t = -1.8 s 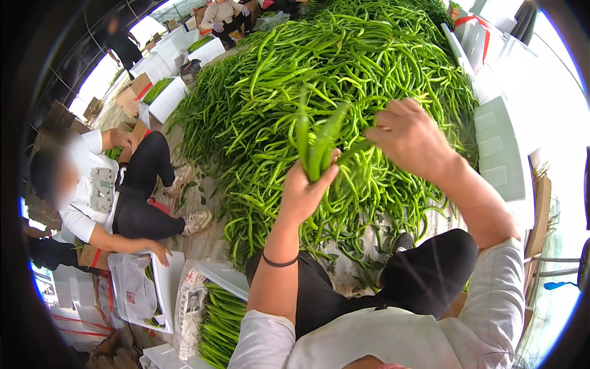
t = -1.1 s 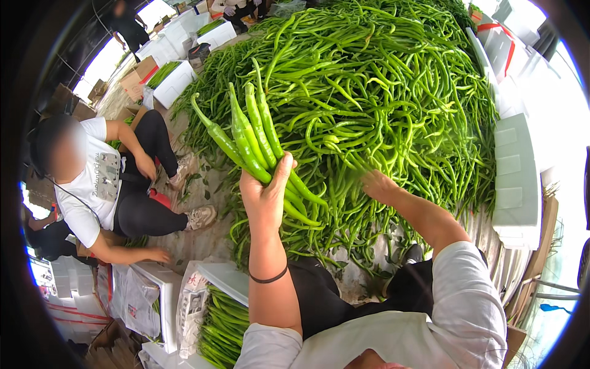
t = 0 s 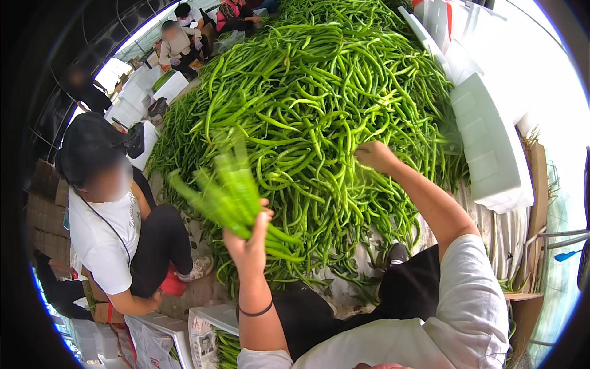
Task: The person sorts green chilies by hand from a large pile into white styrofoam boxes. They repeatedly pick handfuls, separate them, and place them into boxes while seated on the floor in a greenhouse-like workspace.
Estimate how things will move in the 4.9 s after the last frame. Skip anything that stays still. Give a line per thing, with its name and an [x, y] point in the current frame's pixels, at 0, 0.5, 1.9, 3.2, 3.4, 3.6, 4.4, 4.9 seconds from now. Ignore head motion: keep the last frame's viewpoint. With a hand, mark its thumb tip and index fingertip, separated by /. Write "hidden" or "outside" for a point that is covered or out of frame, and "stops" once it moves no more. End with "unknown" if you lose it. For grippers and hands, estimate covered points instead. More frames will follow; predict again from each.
bunch of long green chilies: [240, 208] [222, 214] [212, 214] [186, 248] [188, 243] [187, 244] [191, 243] [194, 237]
handful of green chilies: hidden hidden hidden [343, 202] [351, 204] [352, 206] [361, 207] [355, 202]
left hand: [260, 215]/[252, 201] [237, 212]/[226, 201] [233, 217]/[223, 210] [195, 240]/[180, 228] [195, 238]/[179, 225] [195, 238]/[181, 225] [200, 235]/[188, 222] [203, 232]/[190, 219]
right hand: [352, 157]/[353, 160] [337, 148]/[345, 161] [348, 142]/[343, 145] [348, 204]/[345, 204] [361, 210]/[361, 210] [364, 212]/[362, 212] [388, 210]/[389, 213] [375, 191]/[389, 184]

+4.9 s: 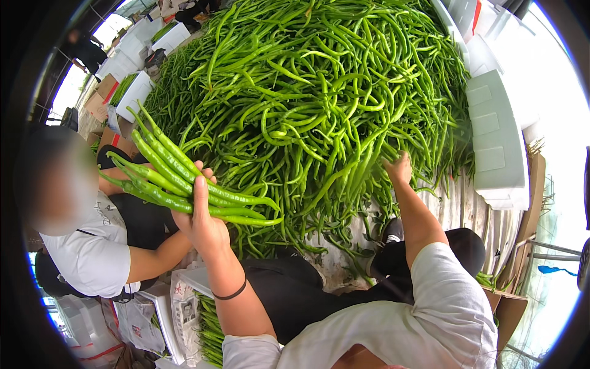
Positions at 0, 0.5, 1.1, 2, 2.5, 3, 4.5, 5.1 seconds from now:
bunch of long green chilies: [186, 184] [196, 178] [196, 162] [192, 165] [186, 178] [175, 185] [163, 194] [160, 201]
handful of green chilies: [360, 168] [363, 171] [360, 168] [355, 162] [373, 174] [386, 183] [342, 186] [342, 185]
left hand: [199, 179]/[184, 162] [206, 173]/[190, 156] [220, 165]/[210, 153] [216, 169]/[200, 154] [204, 176]/[189, 163] [191, 182]/[179, 171] [168, 185]/[158, 171] [161, 189]/[153, 176]
right hand: [383, 160]/[398, 156] [390, 174]/[393, 173] [386, 145]/[397, 149] [382, 142]/[382, 148] [407, 139]/[400, 142] [431, 138]/[421, 141] [302, 223]/[299, 218] [304, 214]/[303, 210]

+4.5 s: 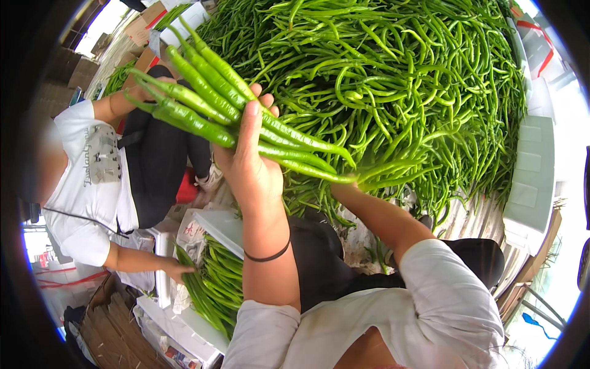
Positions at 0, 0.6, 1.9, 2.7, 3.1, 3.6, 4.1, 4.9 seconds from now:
bunch of long green chilies: [235, 115] [225, 124] [246, 122] [253, 139] [262, 132] [280, 139] [279, 129] [280, 133]
handful of green chilies: [387, 168] [398, 167] [404, 165] [422, 173] [413, 191] [410, 187] [407, 195] [432, 164]
left hand: [249, 105]/[234, 86] [235, 108]/[223, 91] [231, 101]/[239, 88] [227, 108]/[235, 96] [229, 108]/[238, 93] [247, 103]/[257, 87] [240, 97]/[251, 82] [249, 100]/[257, 86]
right hand: [338, 192]/[335, 187] [352, 185]/[351, 180] [369, 189]/[369, 182] [389, 185]/[387, 181] [375, 202]/[376, 196] [376, 206]/[376, 202] [375, 214]/[373, 211] [453, 135]/[460, 131]

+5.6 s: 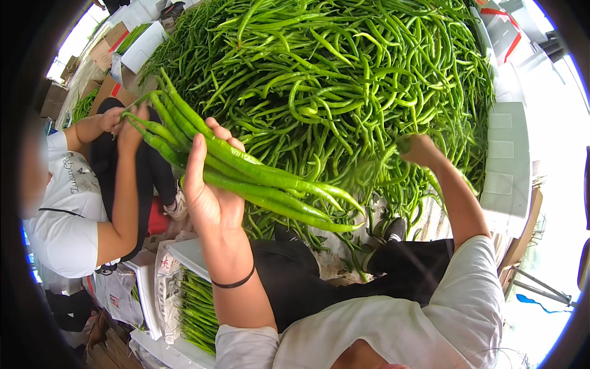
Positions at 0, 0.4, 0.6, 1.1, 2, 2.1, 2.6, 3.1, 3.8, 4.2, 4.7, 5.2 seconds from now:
bunch of long green chilies: [230, 166] [228, 186] [225, 191] [221, 186] [314, 156] [334, 164] [367, 206] [368, 202] [182, 332] [226, 279] [208, 294] hidden
handful of green chilies: [383, 168] [390, 179] [395, 177] [385, 173] [425, 179] [422, 192] [385, 211] [382, 207] [190, 326] [231, 275] [212, 291] hidden
left hand: [197, 137]/[205, 119] [189, 152]/[199, 132] [182, 156]/[192, 136] [178, 150]/[193, 129] [336, 161]/[332, 138] [351, 175]/[348, 154] [388, 203]/[381, 173] [365, 182]/[374, 151] [152, 325]/[156, 313] [203, 274]/[209, 272] [239, 292]/[222, 284] [225, 281]/[221, 271]
right hand: [401, 157]/[403, 145] [376, 164]/[378, 156] [384, 152]/[390, 145] [378, 152]/[384, 142] [446, 144]/[444, 133] [431, 156]/[425, 141] [385, 131]/[380, 121] [354, 111]/[333, 80] [148, 313]/[121, 278] [284, 191]/[287, 163] [359, 181]/[360, 163] [369, 206]/[369, 190]

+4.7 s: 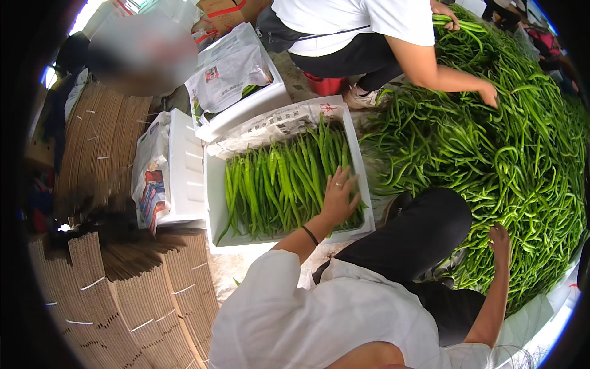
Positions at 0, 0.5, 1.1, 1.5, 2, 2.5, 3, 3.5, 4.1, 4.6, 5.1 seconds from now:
small bunch of curved green chilies: hidden hidden hidden hidden [523, 226] [525, 258] [541, 245] [536, 199] [530, 197] [518, 200] [524, 199]
left hand: [355, 194]/[357, 174] [342, 175]/[351, 166] [340, 158]/[340, 148] [405, 112]/[406, 96] [521, 203]/[526, 200] [519, 203]/[524, 199] [526, 241]/[530, 224] [529, 201]/[533, 199] [534, 188]/[539, 195] [530, 202]/[531, 206] [534, 179]/[537, 182]
right hand: [493, 228]/[496, 222] [480, 247]/[484, 241] [455, 247]/[454, 244] [507, 254]/[507, 256] [529, 230]/[525, 231] [518, 261]/[516, 259] [520, 260]/[523, 254] [535, 240]/[542, 226] [543, 234]/[538, 234] [557, 239]/[549, 239] [517, 226]/[523, 220]

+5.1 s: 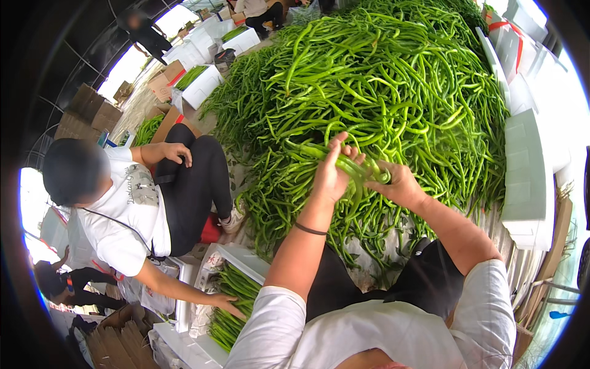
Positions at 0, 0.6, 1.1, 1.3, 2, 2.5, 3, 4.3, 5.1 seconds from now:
small bunch of curved green chilies: [348, 164] [362, 156] [549, 192] hidden hidden hidden hidden hidden hidden
small bunch of slender green chilies: hidden hidden hidden hidden hidden [464, 180] [474, 186] [387, 203] [413, 195]
left hand: [335, 143]/[345, 135] [358, 162]/[365, 146] [375, 143]/[378, 138] [410, 155]/[415, 150] [360, 161]/[365, 154] [370, 161]/[372, 156] [392, 167]/[396, 163] [391, 169]/[394, 172] [413, 191]/[415, 189]
right hand: [369, 186]/[371, 173] [363, 169]/[366, 167] [547, 205]/[551, 208] unknown

